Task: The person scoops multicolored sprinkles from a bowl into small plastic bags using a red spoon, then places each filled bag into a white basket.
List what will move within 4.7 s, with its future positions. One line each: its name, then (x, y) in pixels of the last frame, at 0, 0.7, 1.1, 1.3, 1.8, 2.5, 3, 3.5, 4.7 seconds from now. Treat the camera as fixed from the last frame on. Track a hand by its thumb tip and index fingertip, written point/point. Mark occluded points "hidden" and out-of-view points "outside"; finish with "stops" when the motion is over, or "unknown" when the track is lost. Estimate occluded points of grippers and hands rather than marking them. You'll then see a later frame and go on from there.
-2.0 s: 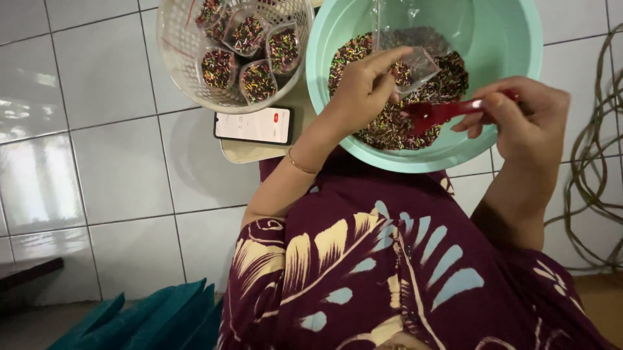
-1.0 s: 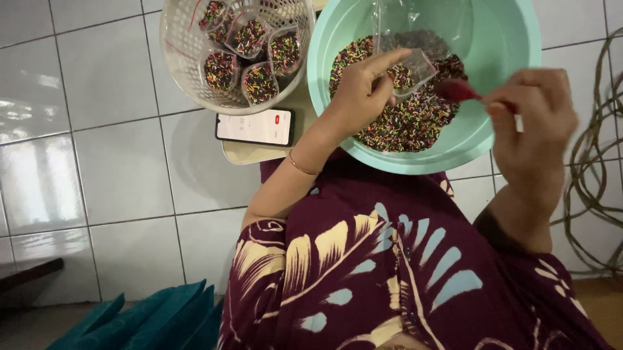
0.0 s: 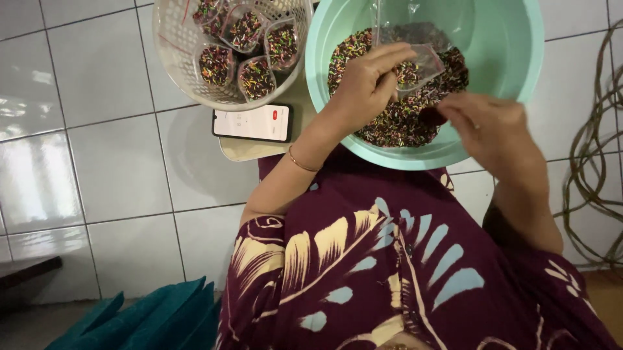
red plastic spoon: (440, 114) (457, 103) (473, 64) (469, 73) (435, 113) (477, 98) (478, 64) (403, 123) (440, 113)
right hand: (441, 115)/(440, 102) (503, 80)/(488, 80) (515, 64)/(504, 55) (499, 84)/(495, 82) (440, 110)/(433, 103) (523, 79)/(508, 77) (509, 76)/(506, 72) (410, 127)/(406, 117) (461, 123)/(457, 126)

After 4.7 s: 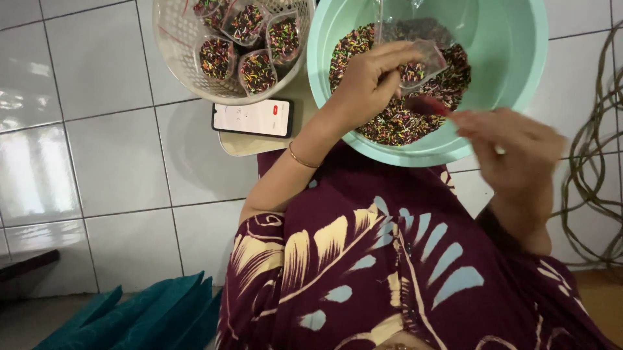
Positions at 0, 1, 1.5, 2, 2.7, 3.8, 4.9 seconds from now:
red plastic spoon: (444, 111) (422, 118) (466, 95) (471, 99) (433, 119) (481, 61) (510, 49)
left hand: (397, 76)/(421, 58) (401, 69)/(419, 43) stops
right hand: (465, 121)/(461, 124) (430, 113)/(422, 103) (516, 84)/(497, 76) (497, 114)/(495, 113) (448, 109)/(437, 107) (493, 46)/(489, 55) (578, 45)/(567, 37)

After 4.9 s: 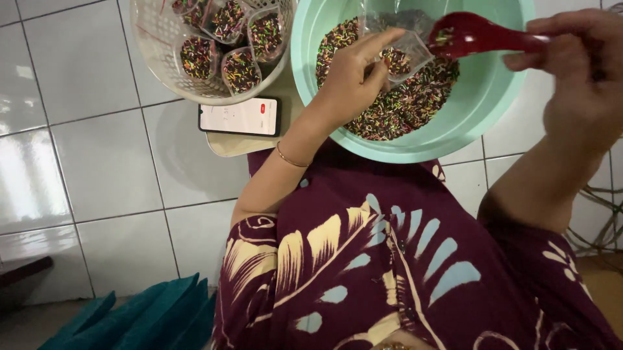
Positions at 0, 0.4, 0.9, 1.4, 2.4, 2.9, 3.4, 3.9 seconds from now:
red plastic spoon: (498, 38) (479, 51) (437, 89) (454, 94) (479, 79) (436, 78) (443, 91) (481, 61)
left hand: (385, 64)/(404, 31) (386, 65)/(405, 32) (386, 65)/(405, 31) (385, 66)/(405, 32) (388, 68)/(407, 31) (380, 62)/(402, 30) (379, 62)/(400, 29) (380, 64)/(396, 14)
right hand: (566, 33)/(555, 25) (487, 49)/(481, 42) (453, 73)/(439, 81) (490, 75)/(481, 73) (512, 77)/(503, 77) (450, 71)/(440, 67) (468, 75)/(461, 70) (547, 51)/(542, 40)

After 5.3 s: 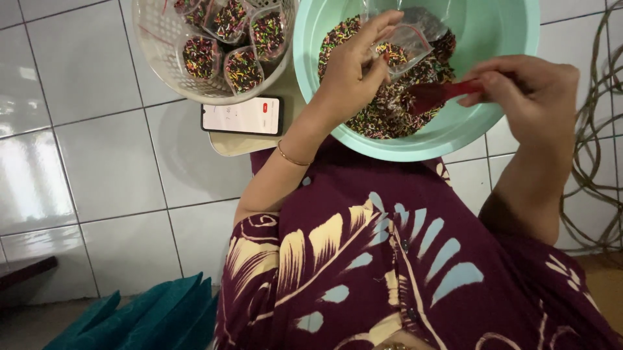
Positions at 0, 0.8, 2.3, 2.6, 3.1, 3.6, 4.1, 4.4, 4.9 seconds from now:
red plastic spoon: (448, 90) (452, 90) (454, 41) (465, 77) (410, 111) (402, 98) (422, 102) (436, 100) (451, 39)
left hand: (384, 59)/(400, 16) (384, 60)/(399, 17) (383, 58)/(399, 12) (400, 70)/(397, 60) (378, 52)/(386, 44) (383, 66)/(388, 71) (370, 59)/(388, 40) (368, 60)/(386, 40) (374, 62)/(389, 38)
right hand: (481, 73)/(472, 71) (480, 92)/(475, 89) (476, 43)/(475, 37) (494, 82)/(491, 79) (428, 125)/(417, 110) (417, 109)/(409, 103) (445, 85)/(432, 91) (471, 80)/(454, 78) (485, 41)/(469, 38)

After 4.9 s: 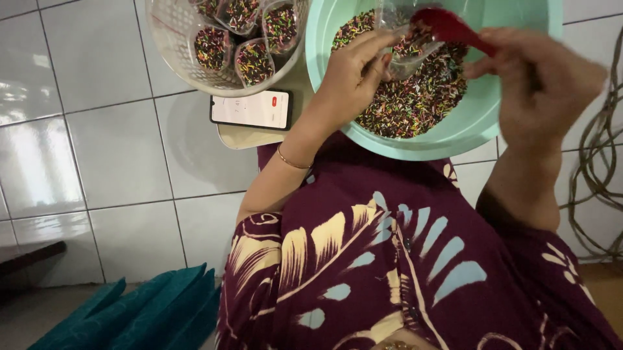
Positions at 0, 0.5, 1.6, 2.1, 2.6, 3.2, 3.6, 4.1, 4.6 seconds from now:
red plastic spoon: (467, 37) (483, 49) (455, 90) (481, 42) (430, 108) (409, 107) (438, 98) (482, 70) (460, 88)
left hand: (386, 59)/(403, 35) (386, 59)/(399, 54) (379, 63)/(395, 56) (382, 69)/(396, 62) (383, 71)/(395, 65) (385, 66)/(396, 62) stops
right hand: (504, 39)/(487, 36) (486, 52)/(488, 48) (488, 74)/(476, 67) (524, 33)/(515, 29) (449, 116)/(443, 104) (422, 106)/(408, 101) (461, 84)/(447, 81) (548, 54)/(534, 45) (496, 98)/(492, 93)

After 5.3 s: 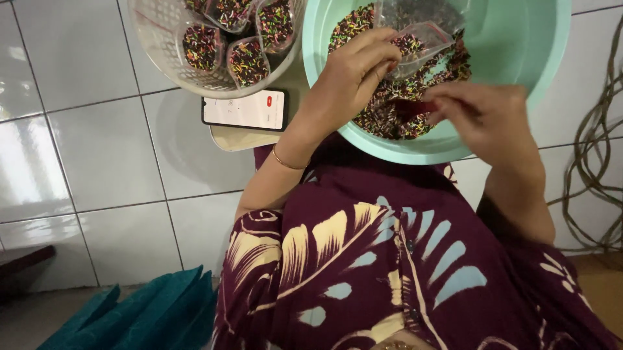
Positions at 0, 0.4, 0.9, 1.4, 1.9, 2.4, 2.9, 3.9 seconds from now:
red plastic spoon: (424, 106) (454, 98) (478, 34) (438, 105) (426, 107) (475, 89) (478, 28) (436, 104)
small clear plastic bag of sprinkles: (419, 48) (417, 48) (417, 48) (420, 47) (421, 47) (417, 47) (410, 38) (410, 44)
left hand: (388, 62)/(398, 60) (388, 63)/(399, 60) (389, 62)/(401, 57) (388, 63)/(402, 57) (390, 63)/(398, 59) (385, 61)/(398, 57) (390, 48)/(402, 41) (379, 53)/(392, 47)
right hand: (437, 99)/(428, 92) (495, 76)/(481, 76) (514, 40)/(505, 33) (456, 113)/(447, 103) (440, 99)/(430, 97) (534, 77)/(516, 67) (514, 45)/(504, 38) (463, 85)/(450, 85)

